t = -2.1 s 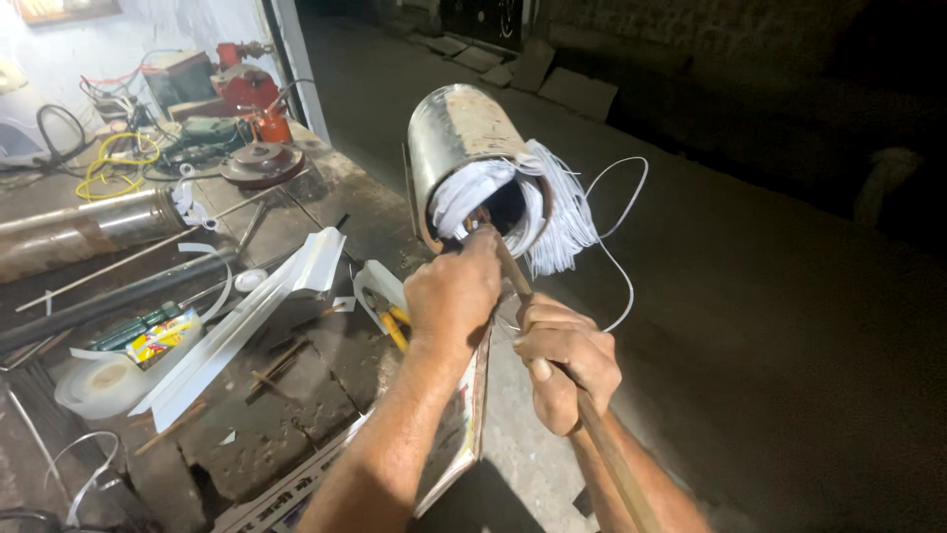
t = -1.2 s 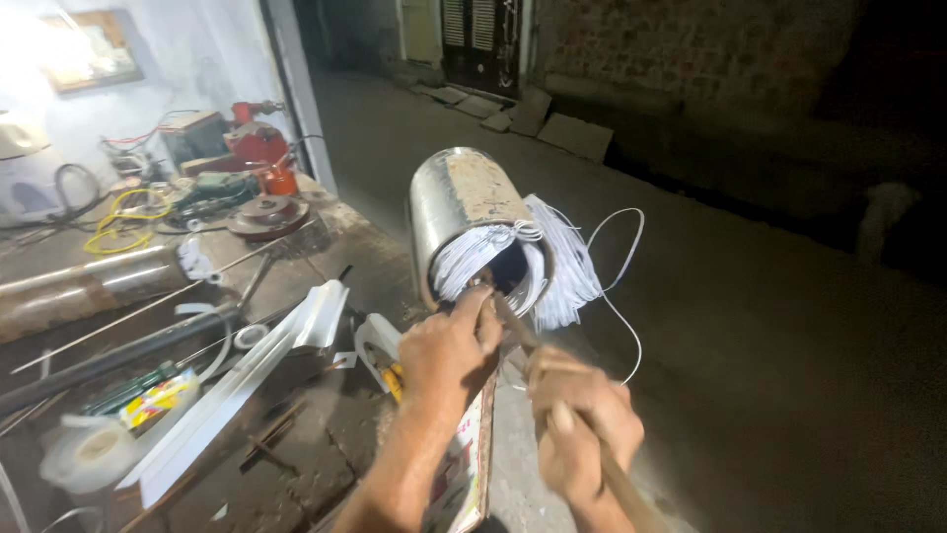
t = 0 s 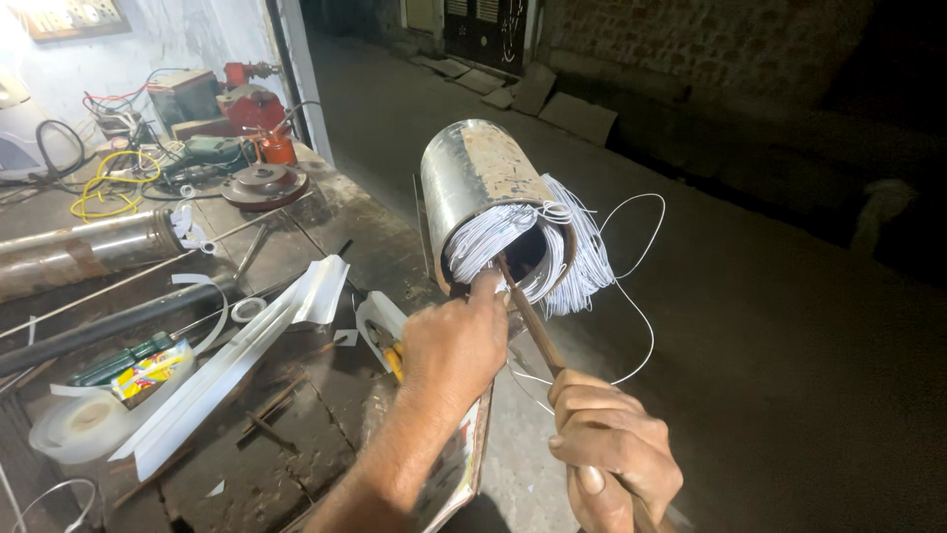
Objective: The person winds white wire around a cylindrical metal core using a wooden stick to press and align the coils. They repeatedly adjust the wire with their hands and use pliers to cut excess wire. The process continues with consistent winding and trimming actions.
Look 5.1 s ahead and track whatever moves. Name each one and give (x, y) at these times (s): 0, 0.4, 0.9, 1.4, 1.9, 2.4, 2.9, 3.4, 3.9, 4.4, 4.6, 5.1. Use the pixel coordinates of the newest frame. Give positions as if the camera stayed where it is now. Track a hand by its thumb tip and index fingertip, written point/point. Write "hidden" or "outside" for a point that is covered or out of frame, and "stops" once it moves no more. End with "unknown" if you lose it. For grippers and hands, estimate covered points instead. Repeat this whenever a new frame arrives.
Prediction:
long wooden stick: (584, 415) (576, 414) (569, 408) (602, 422) (532, 434) (696, 512) (604, 322) (576, 301) (606, 338) (640, 379) (668, 471) (664, 391)
left hand: (499, 298)/(490, 281) (503, 298)/(492, 282) (501, 298)/(492, 286) (499, 296)/(494, 279) (545, 416)/(544, 394) (554, 406)/(533, 390) (470, 298)/(481, 288) (471, 296)/(464, 304) (475, 288)/(477, 271) (468, 321)/(475, 282) (486, 334)/(483, 308) (481, 326)/(491, 278)
right hand: (585, 464)/(564, 442) (572, 469)/(554, 450) (551, 446)/(554, 453) (604, 478)/(580, 453) (572, 498)/(557, 451) outside (593, 278)/(565, 276) (533, 248)/(524, 260) (572, 295)/(551, 297) (626, 337)/(600, 349) (685, 470)/(647, 451) (666, 383)/(624, 366)

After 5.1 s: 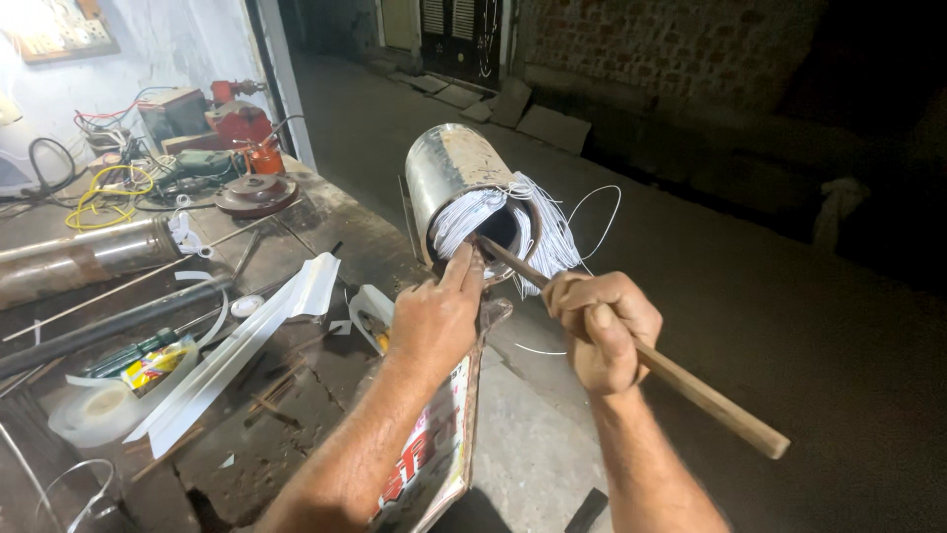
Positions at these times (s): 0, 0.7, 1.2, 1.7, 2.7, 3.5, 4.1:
long wooden stick: (599, 323) (565, 288) (593, 294) (623, 370) (565, 384) (617, 396) (637, 350)
left hand: (461, 299)/(468, 258) (480, 272)/(477, 264) (478, 275)/(483, 258) (476, 267)/(469, 265) (475, 275)/(475, 270) (475, 270)/(476, 266) (479, 262)/(471, 271)
right hand: (598, 313)/(571, 309) (543, 250)/(525, 263) (572, 263)/(545, 273) (619, 359)/(592, 360) (560, 425)/(541, 417) (611, 411)/(580, 402) (633, 325)/(593, 325)

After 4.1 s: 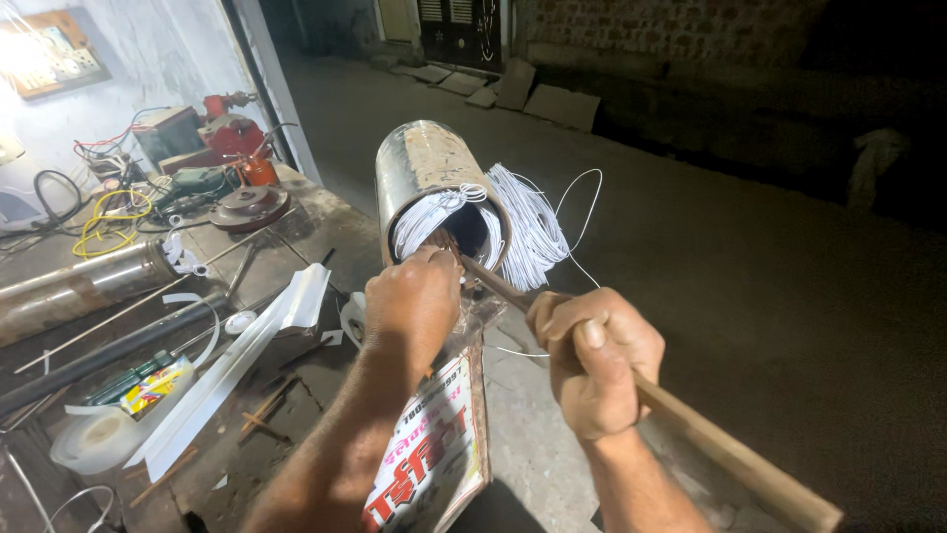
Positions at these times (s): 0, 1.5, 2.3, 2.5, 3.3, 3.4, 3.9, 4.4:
long wooden stick: (604, 360) (533, 339) (538, 403) (519, 407) (513, 399) (514, 397) (504, 391) (523, 343)
left hand: (450, 266)/(444, 277) (444, 277)/(447, 270) (456, 287)/(433, 244) (457, 287)/(441, 253) (457, 287)/(439, 266) (457, 288)/(439, 264) (449, 297)/(460, 273) (461, 288)/(446, 274)
right hand: (595, 333)/(557, 333) (563, 355)/(536, 353) (541, 449)/(520, 434) (506, 464)/(496, 449) (479, 463)/(491, 453) (482, 461)/(491, 451) (470, 460)/(488, 449) (509, 397)/(508, 394)

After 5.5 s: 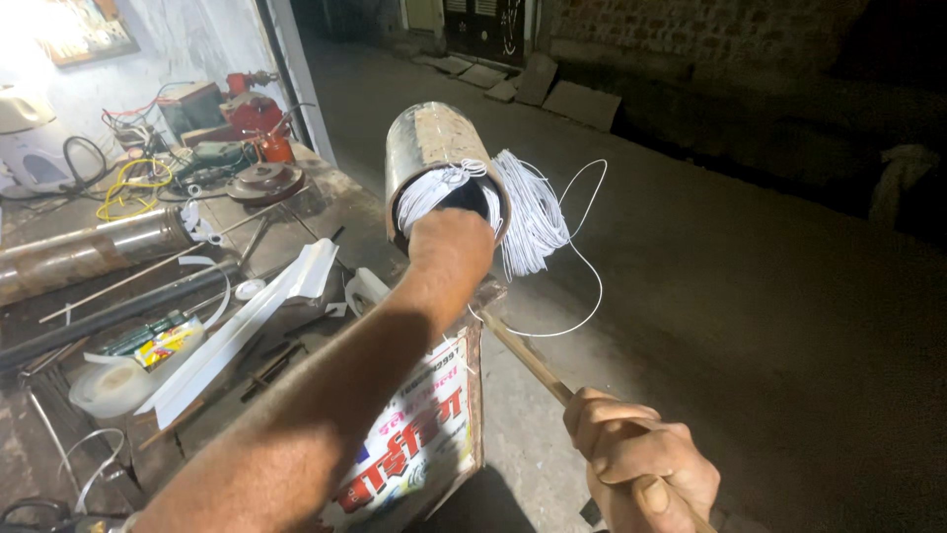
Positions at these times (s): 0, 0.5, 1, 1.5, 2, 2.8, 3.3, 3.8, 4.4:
long wooden stick: (607, 432) (611, 461) (623, 468) (591, 415) (600, 437) (499, 283) (491, 277) (500, 266) (629, 243)
small thin wooden wedge: hidden hidden hidden (482, 402) (479, 394) (451, 235) stops
left hand: (473, 243)/(472, 246) (472, 230)/(469, 224) (451, 287)/(450, 283) (452, 405)/(458, 399) (458, 391)/(458, 378) (407, 304)/(402, 293) (414, 270)/(399, 257) (449, 231)/(385, 182) (444, 259)/(374, 180)
right hand: (656, 486)/(612, 479) (639, 499)/(599, 491) (658, 508)/(619, 496) (528, 407)/(521, 391) (532, 425)/(523, 397) (502, 270)/(469, 241) (486, 273)/(459, 245) (490, 264)/(468, 244) (552, 245)/(545, 240)

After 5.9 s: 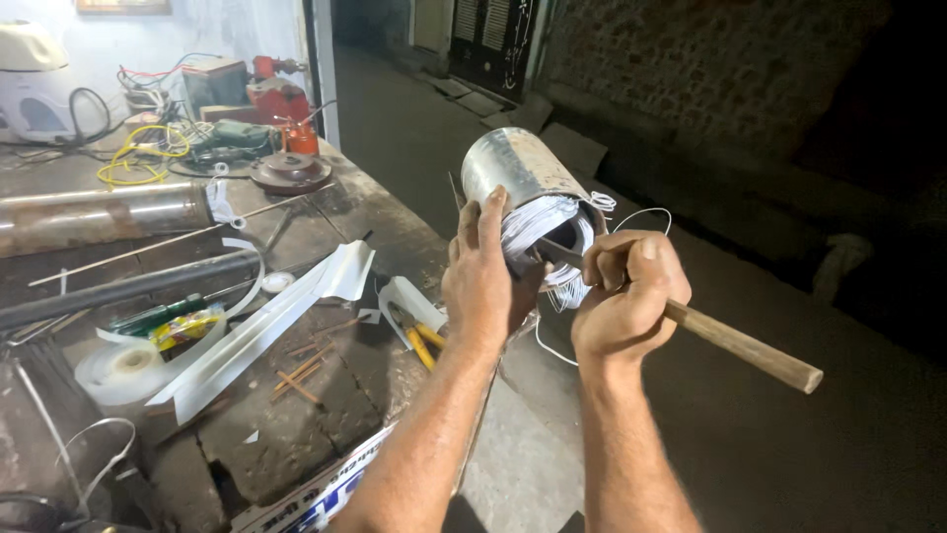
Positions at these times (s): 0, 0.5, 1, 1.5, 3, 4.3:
long wooden stick: (651, 301) (642, 359) (679, 340) (652, 312) (593, 460) (659, 412)
left hand: (543, 270)/(492, 188) (544, 265)/(487, 186) (541, 260)/(482, 193) (545, 258)/(484, 195) (517, 324)/(535, 357) (535, 242)/(495, 175)
right hand: (649, 250)/(605, 256) (658, 297)/(613, 298) (694, 300)/(641, 299) (644, 264)/(602, 273) (609, 450)/(570, 421) (705, 443)/(682, 419)

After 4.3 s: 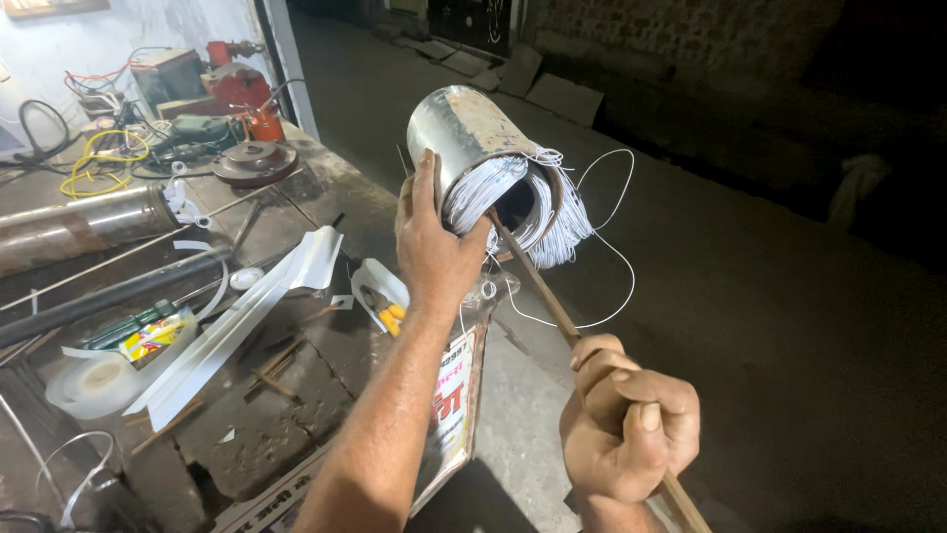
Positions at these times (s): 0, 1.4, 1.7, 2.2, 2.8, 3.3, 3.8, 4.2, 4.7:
long wooden stick: (599, 378) (600, 354) (582, 345) (620, 383) hidden hidden hidden hidden hidden
metal cylinder stator with white windings: (479, 167) (479, 167) (479, 167) (482, 167) (440, 171) (444, 167) (492, 173) stops
left hand: (483, 212)/(427, 147) (478, 217)/(429, 149) (482, 216)/(437, 147) (463, 214)/(425, 146) (403, 212)/(392, 141) (412, 208)/(384, 151) (476, 223)/(425, 161) (480, 226)/(426, 163) (469, 283)/(418, 191)
right hand: (646, 406)/(623, 383) (618, 370)/(601, 361) (600, 355)/(584, 349) (659, 452)/(637, 434) (583, 503)/(574, 506) (545, 479)/(534, 484) (512, 488)/(502, 493) (495, 509)/(485, 511) (496, 528)/(483, 531)

